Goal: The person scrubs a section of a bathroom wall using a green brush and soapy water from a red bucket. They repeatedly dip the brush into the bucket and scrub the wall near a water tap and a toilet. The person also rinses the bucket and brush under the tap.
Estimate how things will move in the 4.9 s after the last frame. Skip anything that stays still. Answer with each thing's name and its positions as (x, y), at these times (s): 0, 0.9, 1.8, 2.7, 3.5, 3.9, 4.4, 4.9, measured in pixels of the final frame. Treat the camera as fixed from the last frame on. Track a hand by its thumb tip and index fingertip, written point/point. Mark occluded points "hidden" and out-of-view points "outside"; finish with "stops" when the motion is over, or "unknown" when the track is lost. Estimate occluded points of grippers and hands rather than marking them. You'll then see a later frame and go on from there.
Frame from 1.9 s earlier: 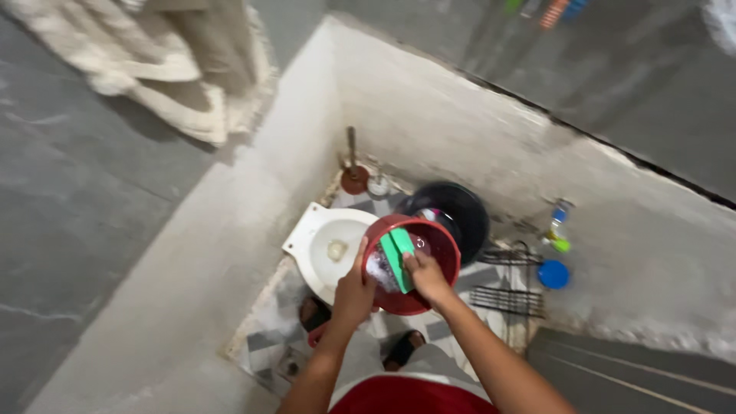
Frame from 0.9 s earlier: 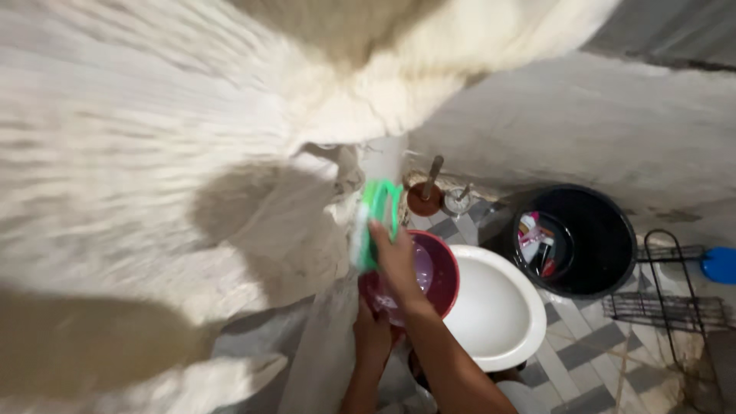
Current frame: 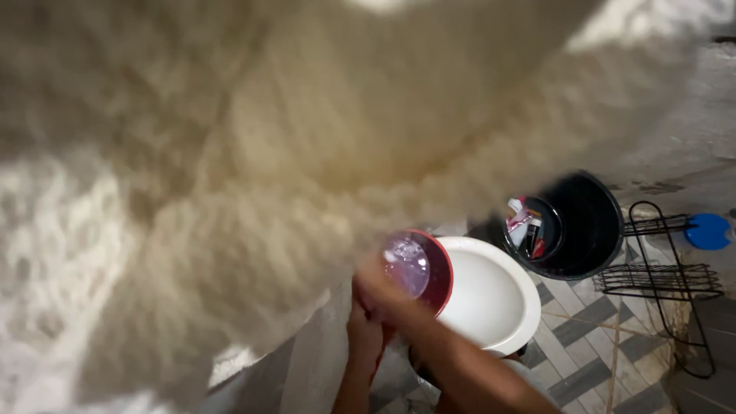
green scrub brush: hidden (354, 221) (353, 230) (456, 302) (667, 347) (734, 364) outside outside
red plastic dipper bucket with handle: (406, 276) (404, 280) (401, 290) (447, 293) (732, 395) outside outside outside
left hand: (378, 302)/(356, 277) (380, 304)/(360, 279) (377, 318)/(362, 296) (417, 315)/(410, 290) (663, 394)/(663, 340) outside outside outside
right hand: (341, 263)/(340, 243) (346, 233)/(354, 206) (348, 237)/(366, 222) (464, 314)/(467, 290) (684, 374)/(683, 372) outside outside outside

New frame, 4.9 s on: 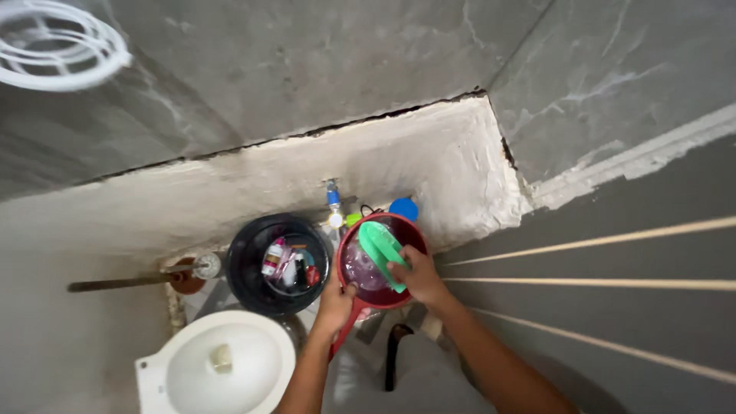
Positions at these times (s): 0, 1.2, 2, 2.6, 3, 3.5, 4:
green scrub brush: (383, 253) (449, 157) (448, 172) (433, 171) (402, 173) (401, 163) (403, 159)
red plastic dipper bucket with handle: (382, 260) (396, 233) (383, 231) (379, 232) stops
left hand: (355, 293)/(338, 259) (382, 254)/(375, 240) (366, 255)/(351, 230) (361, 257)/(348, 230) stops
right hand: (390, 264)/(397, 267) (455, 173)/(449, 172) (457, 176)/(447, 182) (440, 178)/(431, 184) (405, 184)/(399, 185) (405, 175)/(399, 178) (408, 170)/(401, 178)

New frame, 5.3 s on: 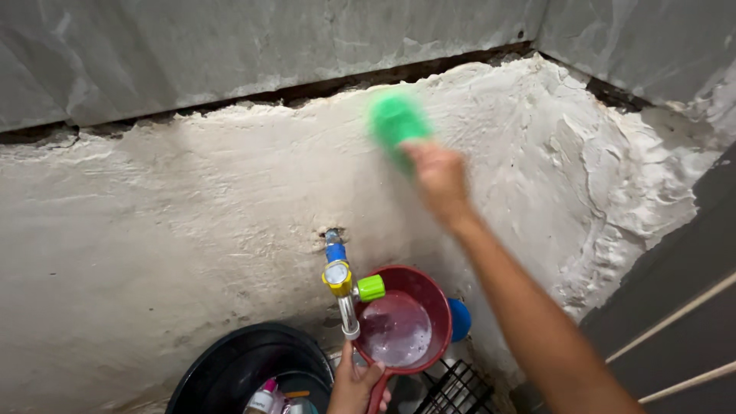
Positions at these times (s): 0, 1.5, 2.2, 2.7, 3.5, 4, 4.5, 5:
green scrub brush: (401, 131) (390, 218) (415, 231) (449, 226) (484, 189) (479, 204) (434, 220) (390, 222)
red plastic dipper bucket with handle: (398, 320) (403, 334) (409, 329) (406, 328) (409, 326) (405, 317) (394, 317) (380, 321)
left hand: (381, 365)/(358, 329) (388, 378)/(358, 342) (391, 370)/(370, 339) (388, 369)/(358, 335) (390, 368)/(363, 333) (385, 359)/(360, 326) (375, 361)/(347, 329) (365, 364)/(334, 332)
right hand: (410, 143)/(402, 146) (395, 233)/(396, 250) (420, 236)/(420, 251) (457, 229)/(449, 243) (498, 190)/(483, 209) (484, 202)/(478, 218) (437, 220)/(434, 235) (391, 232)/(395, 240)

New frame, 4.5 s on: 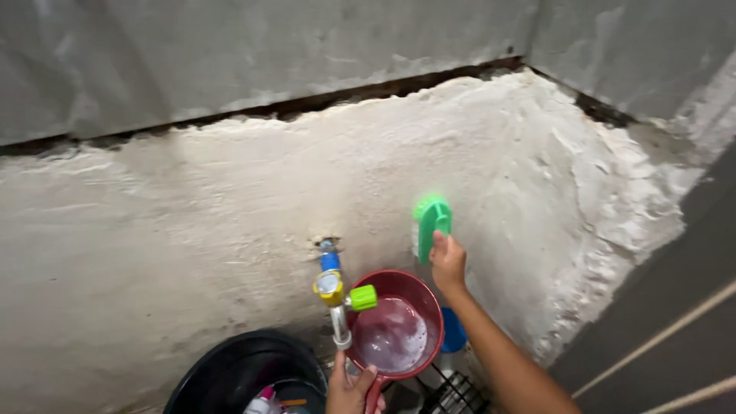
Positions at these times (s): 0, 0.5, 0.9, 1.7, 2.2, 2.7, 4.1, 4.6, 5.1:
green scrub brush: (432, 228) (389, 229) (392, 226) (388, 373) (405, 338) (378, 214) (411, 254) (434, 268) (463, 239)
red plastic dipper bucket with handle: (392, 324) (378, 328) (383, 341) (401, 377) (375, 356) (372, 356) (369, 350) (378, 351) (398, 352)
left hand: (372, 369)/(345, 336) (361, 371)/(332, 338) (366, 384)/(336, 349) outside/(347, 377) outside/(332, 366) outside/(324, 375) (362, 411)/(322, 369) (372, 409)/(334, 366) (390, 410)/(350, 367)
right hand: (435, 228)/(433, 243) (389, 239)/(394, 247) (402, 223)/(403, 231) (392, 357)/(396, 356) (412, 322)/(408, 317) (384, 235)/(381, 235) (416, 271)/(416, 276) (437, 277)/(435, 283) (472, 248)/(469, 246)

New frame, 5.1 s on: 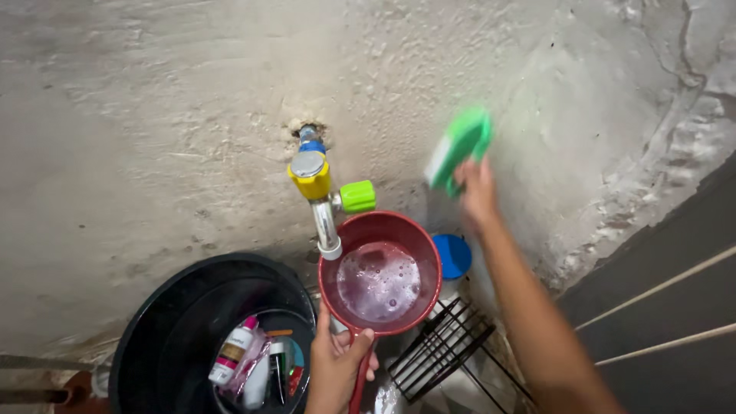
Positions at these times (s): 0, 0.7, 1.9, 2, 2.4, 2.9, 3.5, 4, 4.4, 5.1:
green scrub brush: (460, 149) (470, 175) (475, 172) (476, 160) (431, 176) (442, 156) (418, 179) (438, 203) (389, 303) (402, 232)
red plastic dipper bucket with handle: (379, 273) (387, 272) (365, 267) (359, 268) (357, 268) (352, 270) (367, 282) (372, 286) (383, 295) (374, 312)
left hand: (369, 333)/(325, 290) (375, 331)/(331, 290) (359, 325)/(317, 291) (353, 325)/(309, 289) (349, 325)/(305, 288) (344, 331)/(303, 290) (356, 339)/(317, 296) (356, 345)/(316, 299) (372, 357)/(323, 300) (356, 364)/(327, 318)
right hand: (470, 160)/(465, 159) (479, 174)/(478, 168) (489, 167)/(483, 167) (488, 155)/(481, 158) (439, 178)/(434, 184) (450, 162)/(445, 162) (417, 193)/(424, 184) (445, 221)/(441, 219) (368, 312)/(369, 302) (397, 262)/(394, 257)

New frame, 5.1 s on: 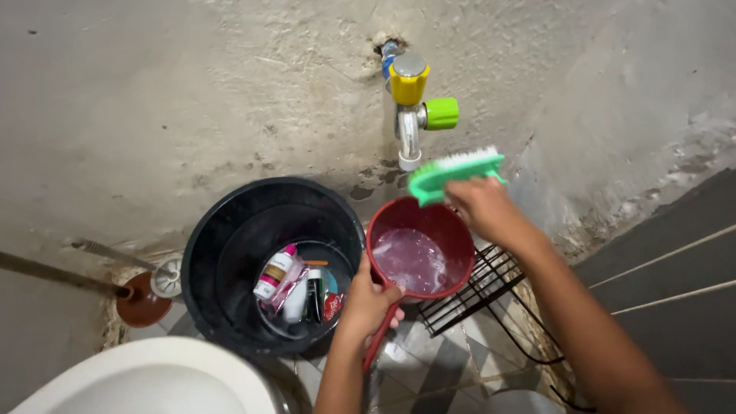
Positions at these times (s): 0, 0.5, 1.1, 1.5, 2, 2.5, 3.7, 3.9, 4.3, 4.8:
green scrub brush: (457, 175) (405, 164) (446, 158) (367, 163) (403, 159) (478, 141) (419, 129) (341, 142) (398, 134) (455, 121)
red plastic dipper bucket with handle: (420, 247) (410, 258) (416, 256) (415, 259) (418, 257) (420, 259) (411, 233) (411, 234) (403, 230) (418, 228)
left hand: (400, 291)/(372, 248) (391, 298)/(366, 255) (396, 294)/(371, 255) (400, 294)/(370, 253) (398, 295)/(367, 255) (401, 296)/(369, 259) (387, 284)/(358, 240) (389, 283)/(360, 240) (380, 277)/(353, 234) (395, 275)/(361, 234)
right hand: (447, 203)/(445, 199) (405, 179)/(398, 183) (436, 182)/(438, 182) (364, 180)/(362, 180) (405, 176)/(394, 174) (466, 163)/(463, 159) (411, 159)/(407, 152) (331, 161)/(331, 160) (410, 158)/(402, 151) (431, 148)/(440, 148)

